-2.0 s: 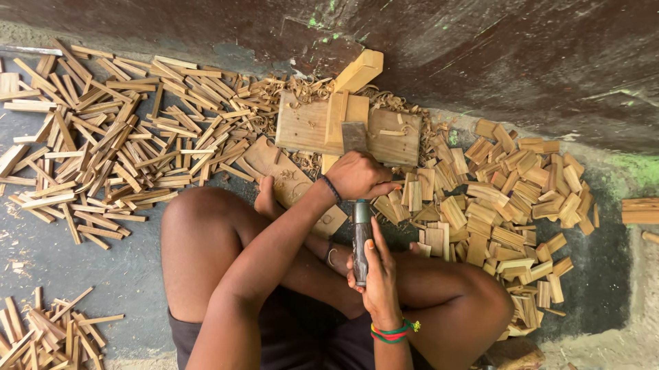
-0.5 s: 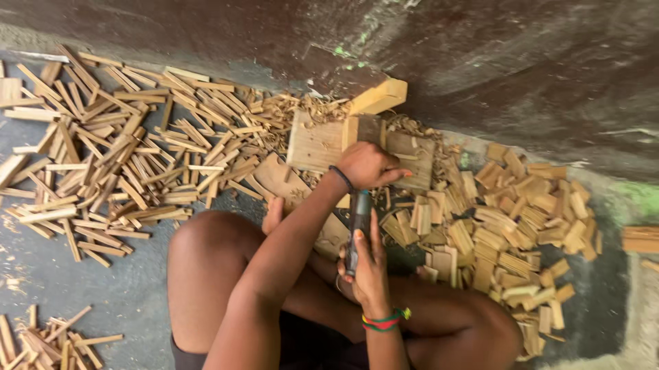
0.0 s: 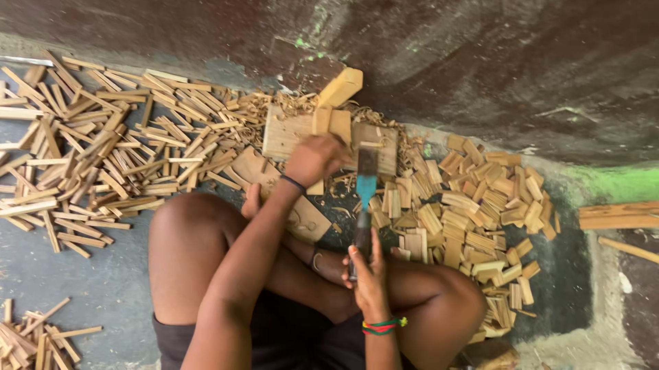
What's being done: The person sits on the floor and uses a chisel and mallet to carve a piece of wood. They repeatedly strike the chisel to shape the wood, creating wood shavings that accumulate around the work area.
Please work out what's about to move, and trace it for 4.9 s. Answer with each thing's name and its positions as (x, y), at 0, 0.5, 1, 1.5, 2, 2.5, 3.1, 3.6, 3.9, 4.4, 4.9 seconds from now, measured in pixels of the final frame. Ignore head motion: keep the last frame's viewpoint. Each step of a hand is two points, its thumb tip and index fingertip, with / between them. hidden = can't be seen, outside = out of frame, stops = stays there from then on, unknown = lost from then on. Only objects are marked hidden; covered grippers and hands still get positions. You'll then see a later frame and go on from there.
wide chisel with blue blade and dark handle: (364, 211) (368, 212) (362, 210) (363, 211) (379, 217) (364, 215) (352, 216) (348, 214) (345, 212) (342, 210) (341, 208)
left hand: (343, 162)/(342, 154) (324, 136)/(316, 119) (336, 144)/(328, 121) (323, 158)/(319, 123) (334, 148)/(324, 109) (331, 147)/(328, 115) (384, 199)/(372, 197) (380, 194)/(364, 194) (379, 194)/(362, 194) (380, 201)/(354, 194) (379, 200)/(359, 196)
right hand: (351, 248)/(370, 226) (379, 246)/(356, 237) (355, 244)/(349, 232) (357, 243)/(359, 230) (376, 252)/(388, 232) (370, 256)/(377, 232) (367, 251)/(364, 228) (364, 249)/(361, 227) (355, 249)/(356, 227) (350, 247)/(355, 226) (347, 242)/(351, 223)

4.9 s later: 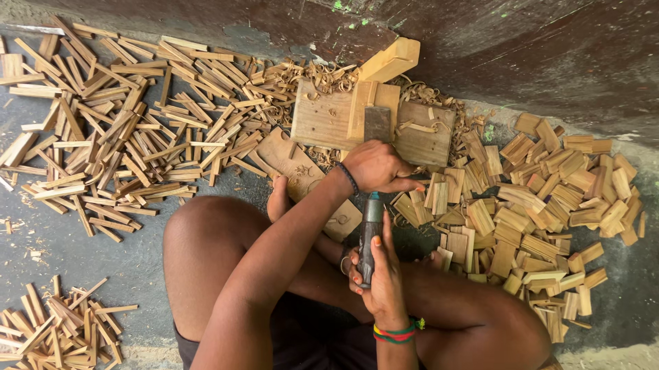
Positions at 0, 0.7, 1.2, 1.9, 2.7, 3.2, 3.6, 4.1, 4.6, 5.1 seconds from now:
wide chisel with blue blade and dark handle: (375, 196) (383, 171) (415, 189) (408, 201) (393, 203) (382, 203) (378, 202) (375, 202) (371, 186) (373, 173)
left hand: (419, 191)/(397, 182) (416, 152)/(396, 148) (371, 137)/(366, 95) (365, 117)/(361, 95) (360, 113)/(357, 80) (418, 187)/(398, 178) (414, 180)/(398, 175) (410, 176)/(384, 171) (406, 163)/(380, 160) (412, 149)/(385, 145)
right hand: (378, 236)/(385, 211) (394, 205)/(393, 181) (415, 220)/(421, 199) (407, 235)/(417, 213) (396, 248)/(404, 220) (392, 247)/(393, 218) (392, 244)/(391, 216) (381, 243)/(387, 216) (375, 226)/(383, 201) (373, 213)/(383, 190)

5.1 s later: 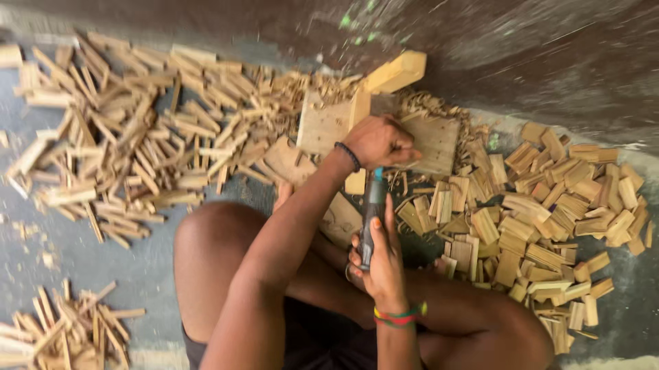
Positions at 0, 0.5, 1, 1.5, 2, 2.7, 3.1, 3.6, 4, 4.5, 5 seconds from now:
wide chisel with blue blade and dark handle: (378, 181) (393, 165) (412, 201) (399, 205) (399, 205) (408, 211) (398, 212) (389, 208) (385, 210) (377, 182) (389, 174)
left hand: (416, 157)/(389, 152) (400, 148)/(393, 140) (368, 119)/(359, 96) (372, 122)/(372, 104) (376, 126)/(373, 89) (379, 129)/(370, 78) (439, 201)/(435, 177) (423, 189)/(405, 182) (419, 183)/(403, 182) (402, 166)/(398, 171) (413, 158)/(400, 153)
right hand: (377, 221)/(387, 197) (404, 204)/(398, 180) (412, 237)/(419, 213) (395, 240)/(407, 217) (396, 240)/(408, 217) (407, 250)/(417, 224) (407, 258)/(410, 229) (402, 251)/(402, 222) (395, 252)/(398, 224) (377, 224)/(385, 201) (404, 211)/(385, 202)

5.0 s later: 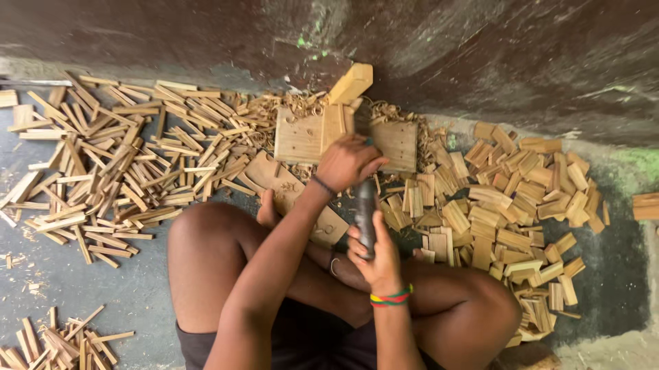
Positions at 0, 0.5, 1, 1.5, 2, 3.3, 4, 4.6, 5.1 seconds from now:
wide chisel with blue blade and dark handle: (364, 180) (401, 208) (393, 211) (392, 213) (389, 212) (370, 213) (367, 211) (363, 189) (377, 176)
left hand: (384, 163)/(372, 160) (350, 148)/(333, 115) (341, 135)/(341, 122) (348, 139)/(346, 125) (351, 143)/(348, 123) (398, 185)/(382, 183) (395, 179)/(374, 179) (391, 158)/(373, 159) (383, 161)/(372, 157)
right hand: (383, 213)/(364, 208) (409, 242)/(406, 222) (399, 248)/(402, 225) (399, 249)/(402, 226) (396, 249)/(399, 225) (384, 252)/(383, 226) (374, 247)/(377, 223) (367, 220)/(374, 199) (392, 212)/(374, 213)

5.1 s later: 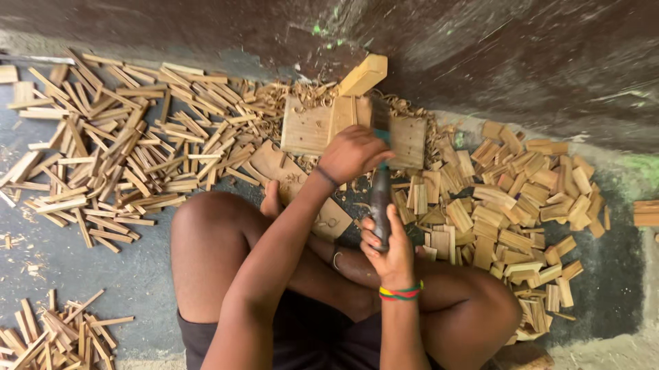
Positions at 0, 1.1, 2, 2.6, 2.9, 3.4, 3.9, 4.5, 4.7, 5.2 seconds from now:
wide chisel with blue blade and dark handle: (382, 171) (405, 207) (379, 208) (374, 210) (368, 209) (363, 205) (366, 180) (406, 213) (395, 222) (398, 222)
left hand: (389, 156)/(378, 151) (360, 133)/(360, 119) (418, 190)/(410, 174) (408, 184)/(390, 186) (404, 187)/(381, 186) (400, 181)/(376, 181) (402, 159)/(385, 158) (368, 142)/(358, 125) (360, 135)/(354, 114) (363, 134)/(361, 120)
right hand: (396, 207)/(378, 207) (410, 243)/(412, 220) (392, 249)/(392, 222) (386, 248)/(384, 223) (375, 248)/(378, 224) (364, 241)/(372, 218) (369, 214)/(372, 194) (412, 244)/(408, 229) (400, 256)/(404, 235) (401, 257)/(405, 235)

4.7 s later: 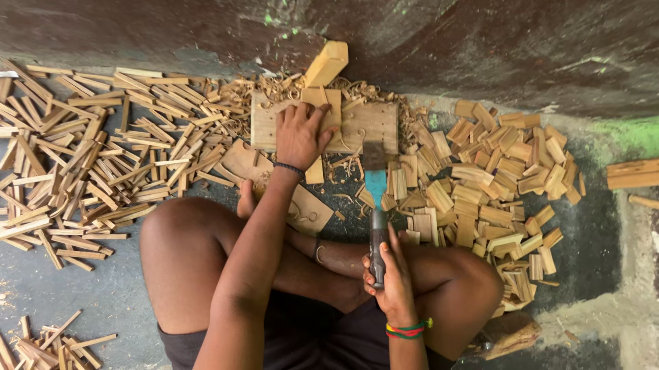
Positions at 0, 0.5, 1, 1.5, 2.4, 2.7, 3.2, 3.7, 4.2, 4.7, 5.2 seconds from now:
wide chisel with blue blade and dark handle: (378, 211) (380, 210) (385, 207) (366, 194) (352, 194) (352, 190) (345, 173) (365, 167) (407, 198) (376, 195) (395, 174)
small thin wooden stick: (324, 99) (326, 100) (324, 103) (327, 100) (327, 100) (327, 100) (327, 100) (327, 100) (322, 99) (253, 131) (77, 292)
left hand: (335, 127)/(326, 106) (337, 125)/(334, 111) (327, 122)/(317, 92) (395, 179)/(393, 144) (378, 175)/(364, 177) (377, 171)/(365, 171) (374, 157)/(361, 158) (369, 142)/(361, 131) (326, 107)/(314, 102) (247, 141)/(246, 133) (91, 292)/(77, 293)
right hand: (385, 245)/(388, 223) (386, 245)/(389, 223) (392, 244)/(396, 220) (380, 233)/(379, 208) (365, 228)/(364, 206) (362, 223)/(362, 201) (351, 205)/(355, 184) (374, 202)/(373, 181) (405, 230)/(410, 210) (376, 226)/(382, 203) (394, 194)/(397, 182)

